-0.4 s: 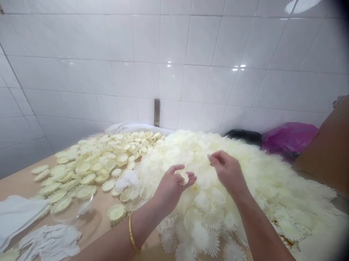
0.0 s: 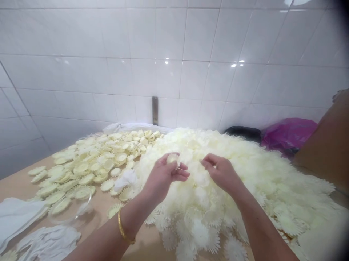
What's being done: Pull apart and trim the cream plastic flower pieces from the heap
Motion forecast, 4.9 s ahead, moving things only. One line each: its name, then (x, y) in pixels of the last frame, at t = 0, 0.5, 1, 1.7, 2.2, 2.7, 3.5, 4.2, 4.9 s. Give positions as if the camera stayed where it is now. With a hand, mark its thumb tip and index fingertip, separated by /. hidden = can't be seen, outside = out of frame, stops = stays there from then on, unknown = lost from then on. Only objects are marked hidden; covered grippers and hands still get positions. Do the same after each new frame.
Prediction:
stack of cream flower pieces: (173, 160) (187, 178) (185, 176) (185, 178) (185, 177) (184, 176) (187, 175) (185, 173) (183, 173)
left hand: (180, 161)/(180, 155) (193, 171)/(191, 180) (176, 160)/(196, 179) (178, 161)/(197, 179) (180, 161)/(199, 175) (181, 161)/(193, 178) (188, 182)/(191, 165) (191, 177)/(193, 170) (191, 172)/(190, 171)
right hand: (202, 160)/(205, 168) (198, 167)/(199, 173) (188, 179)/(190, 175) (190, 175)/(187, 180) (190, 177)/(189, 184) (191, 178)/(191, 185) (194, 172)/(192, 178) (192, 173)/(189, 178) (188, 174)/(188, 177)

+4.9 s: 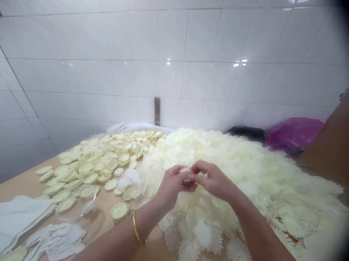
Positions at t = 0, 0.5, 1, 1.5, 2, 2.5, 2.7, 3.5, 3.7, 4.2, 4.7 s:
stack of cream flower pieces: (186, 173) (188, 173) (186, 173) (193, 169) (191, 168) (194, 173) (191, 173) (183, 179) (196, 187) (190, 181) (192, 181)
left hand: (194, 172)/(193, 172) (193, 174)/(188, 171) (195, 175)/(196, 177) (194, 170)/(196, 168) (197, 173)/(193, 165) (197, 171)/(196, 166) (193, 174)/(193, 173) (194, 182)/(192, 177) (203, 189)/(202, 183) (194, 173)/(190, 187) (194, 172)/(199, 183)
right hand: (191, 174)/(190, 177) (191, 168)/(194, 174) (187, 172)/(191, 175) (194, 160)/(202, 173) (190, 171)/(198, 172) (195, 162)/(200, 170) (195, 163)/(197, 170) (227, 146)/(226, 152) (217, 149)/(216, 148) (200, 168)/(199, 171) (197, 172)/(197, 178)

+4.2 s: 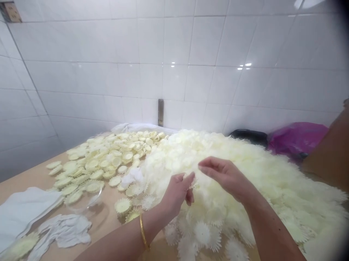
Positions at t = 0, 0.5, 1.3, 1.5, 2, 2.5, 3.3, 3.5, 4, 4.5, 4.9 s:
stack of cream flower pieces: (190, 180) (193, 179) (192, 178) (189, 176) (192, 175) (175, 208) (189, 182) (187, 184) (186, 195) (187, 198) (180, 197)
left hand: (195, 172)/(191, 186) (195, 171)/(199, 182) (197, 174)/(193, 182) (196, 172)/(195, 177) (197, 172)/(198, 178) (187, 195)/(188, 206) (194, 178)/(195, 187) (192, 180)/(191, 192) (187, 176)/(195, 189) (194, 191)/(197, 196) (184, 181)/(189, 198)
right hand: (201, 167)/(200, 170) (197, 171)/(197, 176) (199, 165)/(204, 175) (196, 165)/(202, 176) (197, 161)/(203, 173) (228, 151)/(230, 163) (201, 175)/(196, 178) (193, 182)/(188, 188) (199, 176)/(201, 191) (201, 178)/(199, 183) (187, 196)/(185, 193)

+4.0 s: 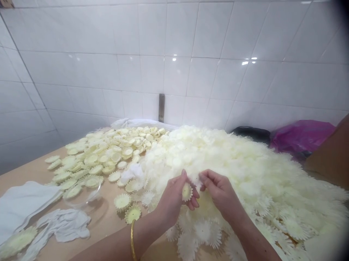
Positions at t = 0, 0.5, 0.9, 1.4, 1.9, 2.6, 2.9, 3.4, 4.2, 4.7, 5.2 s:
stack of cream flower pieces: (187, 192) (188, 196) (181, 194) (187, 188) (191, 193) (232, 233) outside (206, 260) outside (203, 259) outside
left hand: (188, 173)/(197, 187) (195, 188)/(198, 193) (185, 178)/(190, 196) (192, 184)/(191, 189) (202, 190)/(200, 198) (239, 230)/(233, 243) (222, 258)/outside (215, 252)/outside (210, 242)/outside (210, 258)/outside outside/(209, 260)
right hand: (201, 173)/(203, 188) (203, 175)/(200, 180) (188, 194)/(186, 190) (195, 181)/(193, 189) (194, 186)/(192, 190) (239, 206)/(238, 220) (280, 203)/(276, 211) (245, 244)/(237, 235) outside outside outside

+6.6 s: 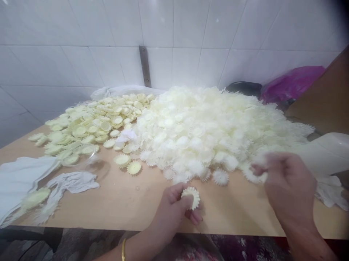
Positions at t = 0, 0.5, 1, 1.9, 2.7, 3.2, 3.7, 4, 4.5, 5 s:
stack of cream flower pieces: (190, 198) (193, 194) (193, 191) (193, 193) (193, 192) (193, 193) (195, 191) (195, 190) (194, 191) (200, 193)
single thin cream flower piece: hidden hidden hidden (200, 184) (219, 177) hidden hidden hidden hidden hidden
single thin cream flower piece: hidden hidden hidden hidden hidden hidden hidden hidden (200, 186) (207, 181)
left hand: (199, 194)/(201, 193) (203, 188)/(199, 197) (189, 174)/(203, 200) (203, 190)/(202, 194) (201, 184)/(201, 194) (199, 184)/(199, 196) (191, 174)/(203, 203) (201, 191)/(202, 195) (206, 188)/(203, 189) (210, 186)/(211, 198)
right hand: (261, 155)/(255, 158) (211, 193)/(204, 193) (197, 196)/(203, 201) (205, 186)/(206, 199) (219, 174)/(221, 184) (214, 186)/(211, 182) (204, 194)/(199, 195) (205, 186)/(202, 193) (201, 191)/(199, 199) (212, 178)/(210, 188)

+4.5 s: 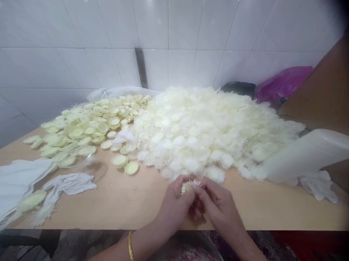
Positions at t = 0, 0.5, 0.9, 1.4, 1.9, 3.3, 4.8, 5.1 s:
stack of cream flower pieces: (190, 189) (197, 190) (190, 191) (190, 189) (192, 188) (197, 190) (195, 191) (199, 192)
single thin cream flower piece: (196, 184) (203, 179) hidden hidden hidden hidden hidden hidden
left hand: (202, 185)/(199, 187) (206, 184)/(207, 195) (199, 186)/(199, 197) (197, 182)/(199, 198) (188, 171)/(199, 203) (206, 186)/(206, 197) (189, 172)/(203, 209) (207, 188)/(206, 193)
right hand: (197, 189)/(195, 197) (208, 176)/(206, 186) (226, 160)/(234, 145) (206, 193)/(199, 190) (201, 194)/(197, 191) (209, 176)/(211, 190) (204, 194)/(199, 190) (207, 184)/(204, 194)

